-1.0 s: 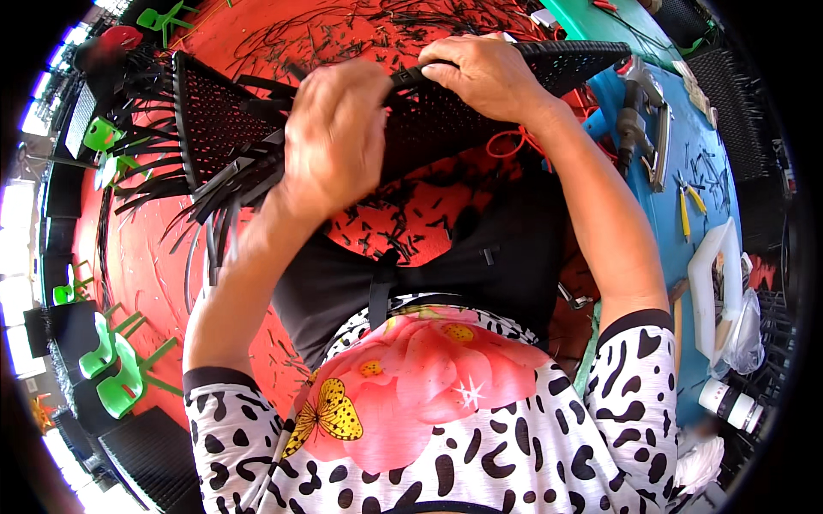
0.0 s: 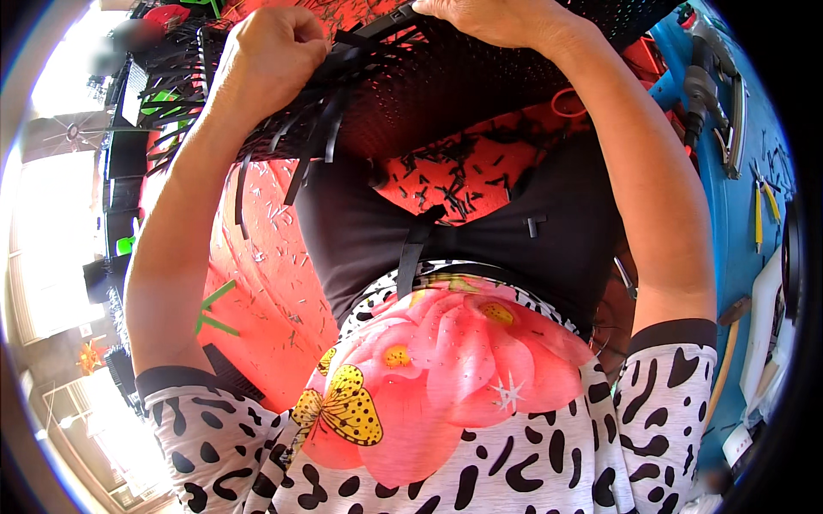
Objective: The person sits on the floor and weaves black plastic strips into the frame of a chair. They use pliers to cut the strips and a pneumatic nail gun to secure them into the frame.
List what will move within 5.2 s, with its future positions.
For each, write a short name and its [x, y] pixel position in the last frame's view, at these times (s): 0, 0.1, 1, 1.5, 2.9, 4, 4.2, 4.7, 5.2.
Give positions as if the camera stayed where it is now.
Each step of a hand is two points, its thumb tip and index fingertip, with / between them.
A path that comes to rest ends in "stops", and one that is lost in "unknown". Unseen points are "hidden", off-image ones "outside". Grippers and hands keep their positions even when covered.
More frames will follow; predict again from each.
black woven chair frame: [405, 80] [404, 81] [410, 89] [421, 97] [316, 95] [337, 98] stops
left hand: [312, 44]/[299, 48] [323, 58]/[309, 58] [310, 56]/[305, 37] [412, 21]/[418, 8] [413, 40]/[409, 26] [416, 56]/[412, 30] [411, 55]/[411, 27] [403, 65]/[413, 30] [395, 67]/[409, 28]
right hand: [421, 6]/[437, 7] [422, 6]/[440, 8] [422, 11]/[442, 9] [415, 32]/[403, 13] outside/[417, 17] [406, 16]/[432, 14] [400, 14]/[411, 11] [436, 13]/[428, 21] [440, 38]/[429, 40]

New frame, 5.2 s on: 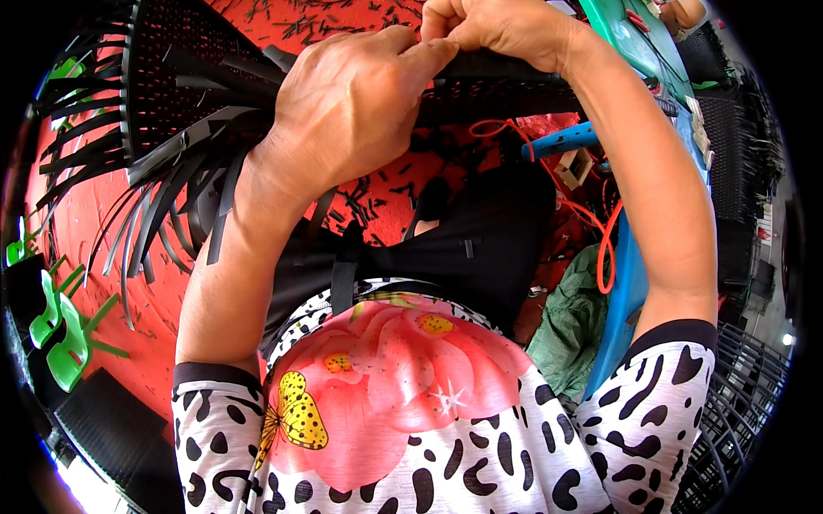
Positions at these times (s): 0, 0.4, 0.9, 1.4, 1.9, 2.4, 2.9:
black woven chair frame: [309, 87] [302, 97] [296, 101] [296, 98] [307, 93] [456, 88] [426, 88]
left hand: [405, 80]/[442, 45] [405, 71]/[435, 37] [405, 76]/[427, 42] [423, 79]/[411, 51] [408, 79]/[424, 44] [400, 71]/[421, 42] [390, 65]/[402, 35]
right hand: [441, 56]/[429, 55] [444, 96]/[441, 55] [467, 77]/[472, 67] [449, 37]/[451, 26] [422, 47]/[419, 54] [671, 134]/[680, 136] [636, 123]/[644, 125]

